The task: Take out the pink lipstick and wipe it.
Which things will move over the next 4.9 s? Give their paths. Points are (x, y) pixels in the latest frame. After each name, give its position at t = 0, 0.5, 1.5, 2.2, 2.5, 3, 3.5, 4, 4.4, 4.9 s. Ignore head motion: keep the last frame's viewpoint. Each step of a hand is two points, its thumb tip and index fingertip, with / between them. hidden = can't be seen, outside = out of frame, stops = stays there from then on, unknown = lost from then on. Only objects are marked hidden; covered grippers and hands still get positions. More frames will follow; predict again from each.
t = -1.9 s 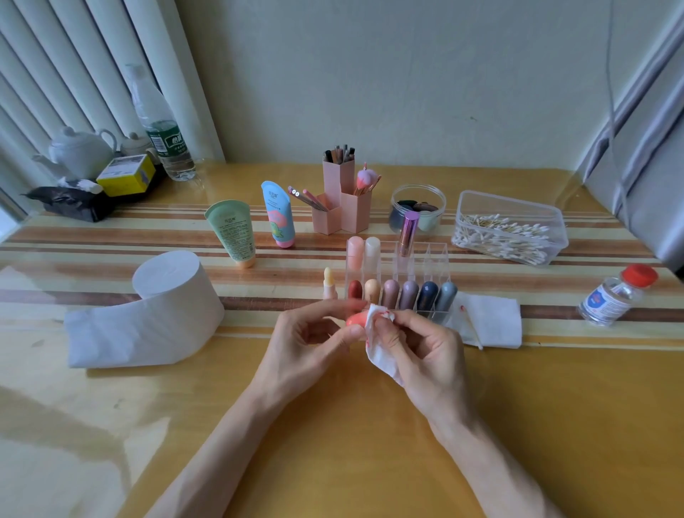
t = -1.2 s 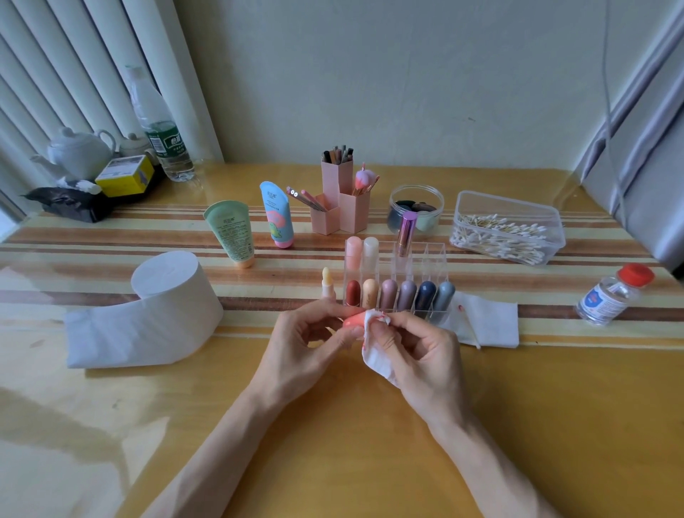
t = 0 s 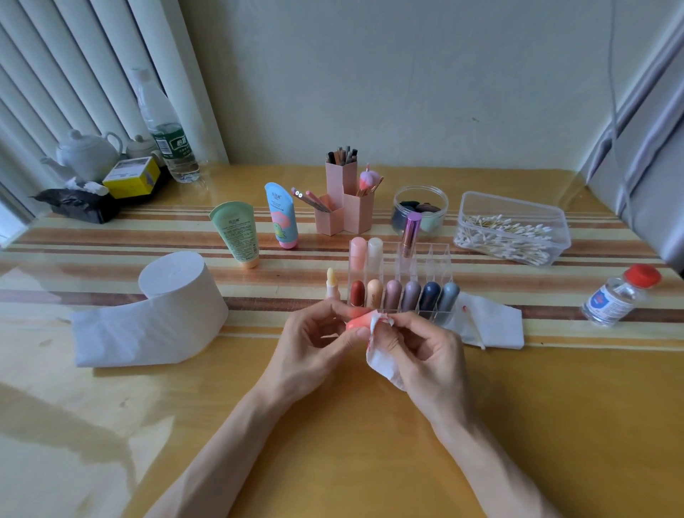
coral pink lipstick cap: (361, 321) (362, 322) (363, 328) (360, 326) (356, 319) (340, 317) (298, 309) stops
pink lipstick with pale yellow tip: (331, 285) (331, 285) (331, 285) (331, 285) (331, 285) (331, 285) (331, 285) (331, 285) (332, 286) (315, 282)
crumpled stained white tissue: (383, 350) (382, 346) (382, 345) (388, 353) (412, 342) (377, 371) (391, 374) stops
cotton swab: (473, 327) (473, 327) (473, 327) (473, 327) (473, 327) (473, 327) (473, 327) (468, 314) (471, 316) (441, 299)
left hand: (365, 326)/(367, 322) (364, 322)/(366, 302) (355, 315)/(372, 329) (369, 335)/(367, 314) (355, 327)/(357, 302) (329, 313)/(341, 301) (301, 315)/(304, 303) (328, 317)/(314, 276) (341, 305)/(334, 294) (328, 302)/(322, 301)
right hand: (381, 326)/(372, 330) (383, 326)/(376, 328) (380, 328)/(376, 327) (385, 322)/(376, 330) (403, 311)/(395, 316) (381, 334)/(377, 341) (423, 314)/(441, 356) (462, 323)/(476, 324) (471, 322)/(480, 330) (436, 305)/(441, 283)

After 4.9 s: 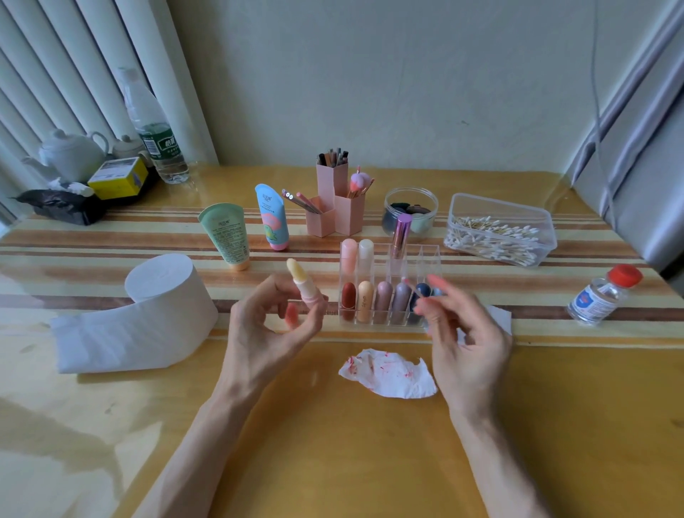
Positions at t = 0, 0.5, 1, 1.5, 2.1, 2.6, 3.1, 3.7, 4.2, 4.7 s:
pink lipstick with pale yellow tip: (305, 284) (356, 300) (356, 303) (354, 307) (357, 306) (356, 306) stops
cotton swab: (430, 301) (369, 320) (363, 324) (359, 327) stops
left hand: (319, 304)/(312, 303) (358, 329)/(360, 317) (357, 332)/(364, 321) (359, 330)/(368, 325) (350, 331)/(346, 325) (358, 334)/(360, 315) (360, 333)/(363, 315) (352, 331)/(351, 316) (350, 326)/(354, 316) (355, 329)/(360, 320)
right hand: (426, 306)/(431, 284) (379, 332)/(377, 325) (375, 334)/(368, 319) (371, 335)/(365, 324) (372, 335)/(368, 321) (372, 331)/(365, 317) (372, 329)/(363, 322) (371, 330)/(361, 328) stops

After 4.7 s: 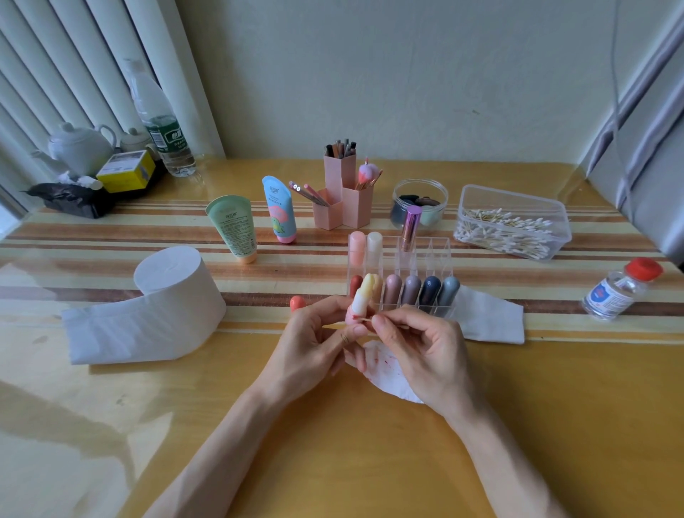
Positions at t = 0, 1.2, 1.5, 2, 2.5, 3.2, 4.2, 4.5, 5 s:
coral pink lipstick cap: (297, 303) (297, 303) (297, 303) (297, 303) (297, 303) (297, 303) (332, 316) stops
pink lipstick with pale yellow tip: (360, 300) (352, 297) (337, 280) (300, 243) (329, 275) stops
cotton swab: (368, 318) (372, 312) (387, 305) (406, 292) (408, 291) (408, 293) (364, 324) (364, 330) (362, 335)
left hand: (364, 323)/(369, 314) (354, 320)/(360, 311) (336, 305)/(348, 295) (310, 264)/(309, 261) (335, 290)/(331, 283) (342, 297)/(328, 285) (338, 323)/(338, 315) (336, 330)/(339, 321) (341, 324)/(338, 313)
right hand: (379, 322)/(368, 322) (384, 319)/(374, 317) (399, 310)/(388, 312) (416, 297)/(409, 294) (416, 296)/(409, 294) (416, 296)/(408, 295) (372, 330)/(372, 324) (373, 329)/(373, 337) (370, 331)/(368, 337)

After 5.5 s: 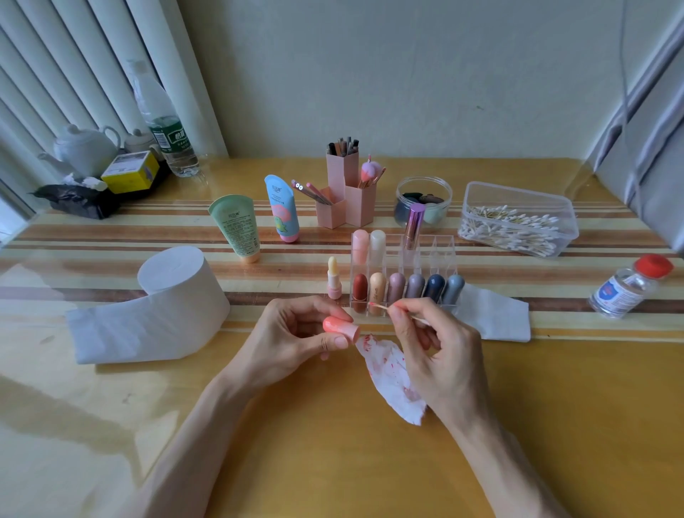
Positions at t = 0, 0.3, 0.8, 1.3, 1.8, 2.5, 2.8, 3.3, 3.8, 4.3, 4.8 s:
coral pink lipstick cap: (340, 327) (331, 311) (341, 321) (336, 314) (340, 318) (339, 315) (350, 325) (353, 324) (350, 320) (298, 295) (300, 291)
cotton swab: (397, 312) (382, 322) (378, 324) (367, 334) (380, 326) (370, 331) (406, 313) (489, 311) (485, 312) (479, 314) (479, 314)
left hand: (349, 336)/(348, 322) (338, 313)/(338, 309) (349, 327)/(349, 319) (344, 320)/(341, 308) (350, 326)/(347, 312) (349, 321)/(343, 308) (357, 335)/(347, 325) (360, 330)/(351, 325) (358, 330)/(362, 315) (324, 306)/(315, 302) (335, 281)/(329, 262)
right hand: (397, 312)/(392, 315) (384, 322)/(381, 324) (382, 321)/(379, 323) (372, 329)/(371, 342) (383, 324)/(380, 329) (376, 328)/(373, 341) (407, 311)/(402, 325) (486, 305)/(485, 315) (477, 290)/(473, 304) (398, 317)/(399, 334) (386, 322)/(389, 335)

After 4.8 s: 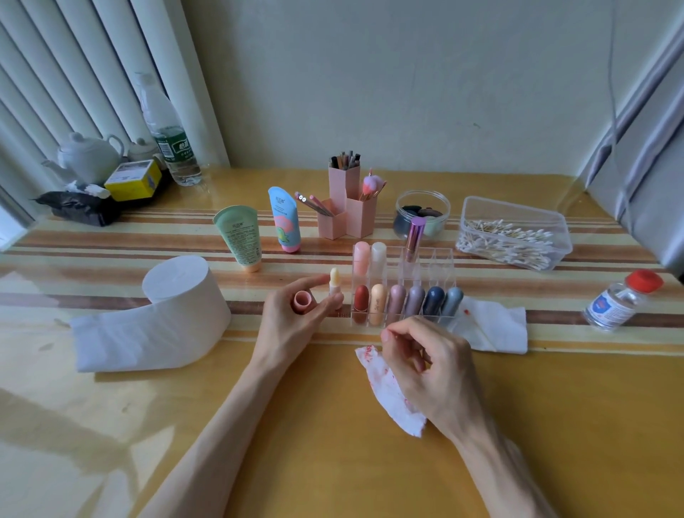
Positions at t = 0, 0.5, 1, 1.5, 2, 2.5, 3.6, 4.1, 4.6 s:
coral pink lipstick cap: (302, 301) (296, 297) (327, 309) (325, 314) (333, 318) (341, 309) (360, 309) (364, 289) (397, 236)
pink lipstick with pale yellow tip: (335, 286) (333, 282) (369, 305) (363, 311) (383, 325) (400, 308) (389, 314) (386, 307) (399, 258)
left hand: (337, 291)/(331, 273) (345, 287)/(338, 279) (377, 319)/(373, 315) (376, 319)/(359, 326) (385, 325)/(370, 323) (381, 316)/(375, 283) (367, 321)/(350, 311) (369, 304)/(363, 269) (400, 245)/(401, 221)
right hand: (387, 333)/(390, 346) (384, 335)/(384, 332) (380, 329)/(371, 305) (384, 329)/(363, 316) (376, 339)/(397, 330) (398, 323)/(407, 303) (396, 323)/(398, 310) (399, 318)/(394, 304) (462, 298)/(437, 305)

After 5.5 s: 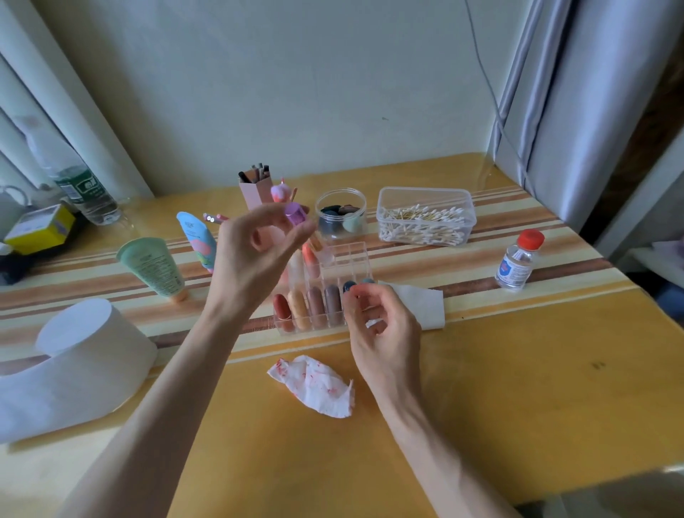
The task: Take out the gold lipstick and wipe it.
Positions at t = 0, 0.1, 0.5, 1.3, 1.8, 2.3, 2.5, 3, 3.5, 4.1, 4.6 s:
crumpled stained white tissue: (315, 386) (315, 386) (315, 386) (315, 386) (315, 386) (315, 386) (315, 386) (315, 386) (315, 386) (318, 361) (328, 328)
gold lipstick: (313, 239) (314, 273) (285, 322) (288, 314) (286, 323) (276, 318) (274, 319) (271, 321) (261, 326) (230, 308) (284, 322)
purple lipstick cap: (297, 216) (292, 241) (249, 303) (199, 339) stops
left hand: (313, 225)/(306, 219) (308, 252)/(305, 244) (267, 306)/(264, 309) (245, 337)/(235, 309) (265, 315)/(279, 313) (257, 312)/(271, 322) (252, 313)/(269, 306) (254, 319)/(273, 306) (289, 337)/(289, 331) (247, 322)/(271, 320) (283, 345)/(306, 348)
right hand: (347, 296)/(351, 292) (326, 299)/(342, 282) (298, 332)/(303, 319) (296, 332)/(300, 321) (311, 316)/(293, 320) (289, 342)/(295, 326) (289, 344)/(285, 342) (294, 328)/(291, 351) (303, 320)/(283, 341) (302, 354)/(306, 343) (325, 320)/(324, 304)

